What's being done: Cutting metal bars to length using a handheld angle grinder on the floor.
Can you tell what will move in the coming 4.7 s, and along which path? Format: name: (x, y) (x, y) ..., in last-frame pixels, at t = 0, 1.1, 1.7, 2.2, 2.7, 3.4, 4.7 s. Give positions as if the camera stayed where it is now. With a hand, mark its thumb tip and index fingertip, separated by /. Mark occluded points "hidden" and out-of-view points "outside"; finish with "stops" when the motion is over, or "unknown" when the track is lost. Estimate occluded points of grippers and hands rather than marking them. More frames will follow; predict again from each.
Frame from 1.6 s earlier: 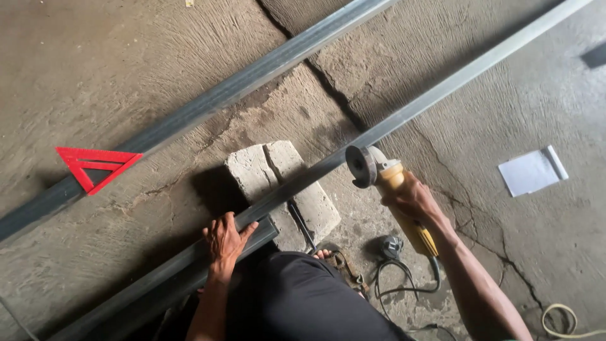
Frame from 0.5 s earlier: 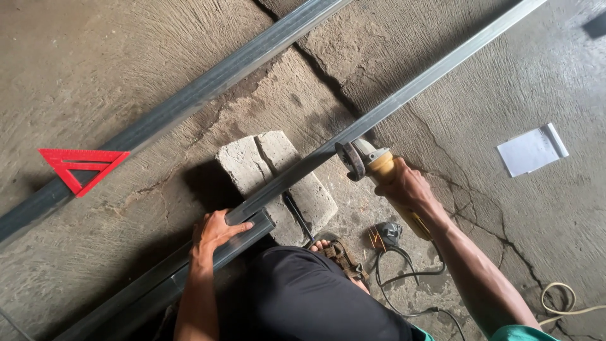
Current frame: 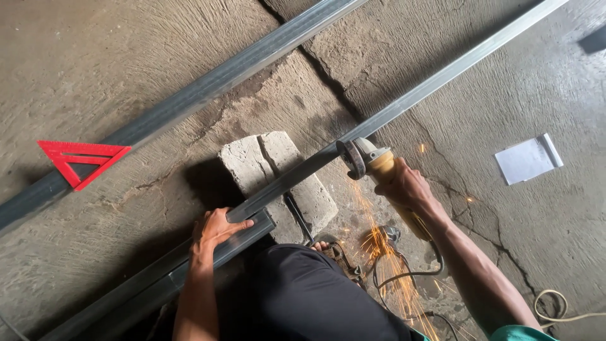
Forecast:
yellow angle grinder: (386, 178) (386, 174) (388, 174) (386, 173) (481, 145) (389, 175) (387, 169)
long galvanized metal bar: (275, 188) (275, 189) (275, 189) (274, 190) (279, 150) (274, 189) (278, 188)
left hand: (249, 224)/(233, 222) (250, 221)/(232, 219) (250, 221)/(234, 217) (252, 222)/(234, 210) (238, 87)/(220, 97) (231, 224)/(208, 213) (232, 220)/(212, 225)
right hand: (375, 191)/(391, 172) (373, 188)/(389, 167) (370, 188)/(389, 167) (370, 188)/(389, 167) (375, 193)/(386, 171) (374, 189)/(389, 166) (372, 182)/(388, 159)

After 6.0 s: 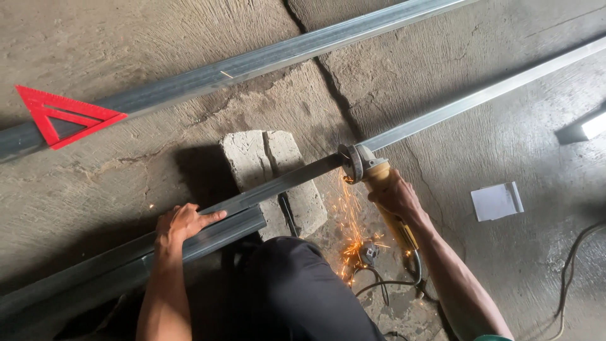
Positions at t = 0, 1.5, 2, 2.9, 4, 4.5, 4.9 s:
yellow angle grinder: (383, 188) (388, 186) (399, 203) (397, 206) (393, 211) (390, 213) (391, 215)
long galvanized metal bar: (271, 188) (270, 187) (270, 188) (276, 189) (272, 202) stops
left hand: (226, 211)/(197, 212) (224, 226)/(197, 213) (221, 222)/(198, 215) (225, 225)/(192, 218) (234, 258)/(204, 209) stops
right hand: (369, 197)/(385, 179) (371, 195)/(384, 177) (376, 210)/(393, 197) (385, 213)/(397, 197) (387, 217)/(395, 205) (385, 222)/(394, 206) (385, 223)/(394, 207)

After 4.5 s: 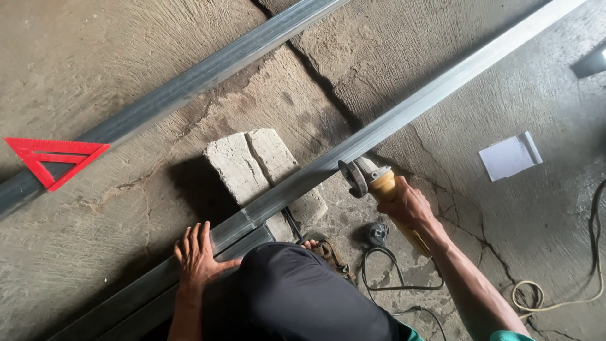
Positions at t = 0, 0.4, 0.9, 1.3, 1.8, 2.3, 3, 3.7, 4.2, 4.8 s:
yellow angle grinder: (388, 195) (390, 198) (389, 197) (389, 197) (386, 196) (384, 190) (384, 187) stops
right hand: (383, 205)/(392, 187) (384, 207)/(392, 187) (382, 210)/(393, 189) (382, 208)/(391, 190) (382, 206)/(387, 188) (378, 202)/(386, 183) (377, 191)/(384, 186) (375, 193)/(382, 181) stops

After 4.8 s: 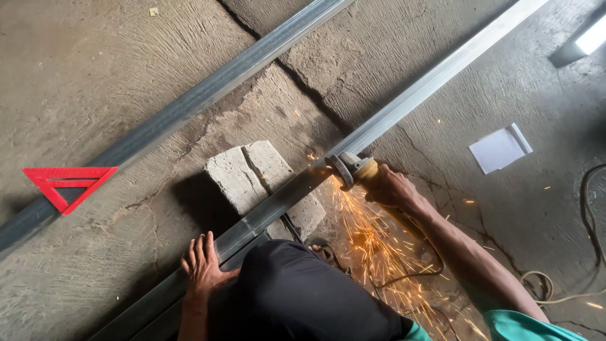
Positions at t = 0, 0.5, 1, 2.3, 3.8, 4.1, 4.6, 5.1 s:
right hand: (368, 195)/(375, 180) (368, 185)/(375, 183) (365, 190)/(372, 176) (364, 190)/(371, 172) (364, 185)/(365, 171) (363, 187)/(367, 172) (360, 180)/(367, 172) (369, 191)/(373, 174)

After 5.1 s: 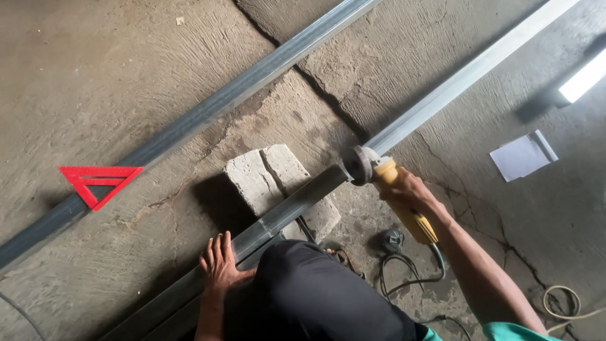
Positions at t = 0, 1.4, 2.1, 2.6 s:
yellow angle grinder: (393, 188) (460, 234) (469, 270) (456, 275)
long galvanized metal bar: (278, 217) (254, 222) stops
left hand: (260, 270)/(226, 232) (453, 290)/(425, 267) unknown
right hand: (386, 195)/(391, 179) (453, 225)/(427, 224) (458, 265)/(442, 267) (444, 272)/(431, 275)

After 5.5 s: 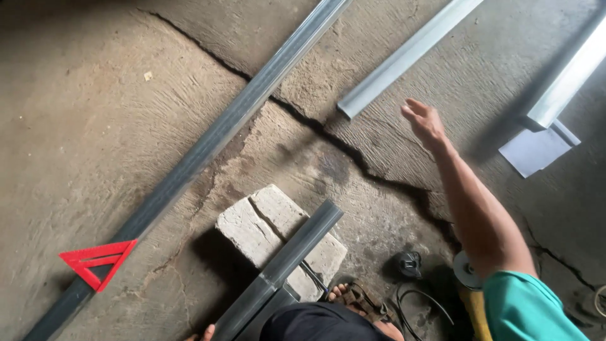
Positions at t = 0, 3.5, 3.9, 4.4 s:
long galvanized metal bar: (270, 279) (270, 245) (250, 249) (254, 233)
thin black hand tool: (313, 276) (313, 276) (313, 276) (306, 264)
left hand: (214, 324)/(203, 318) (182, 295)/(182, 318) (191, 272)/(194, 292) (255, 296)/(245, 292)
right hand: (400, 105)/(406, 97) (330, 79)/(363, 48) (334, 260)/(339, 261) (323, 283)/(323, 271)

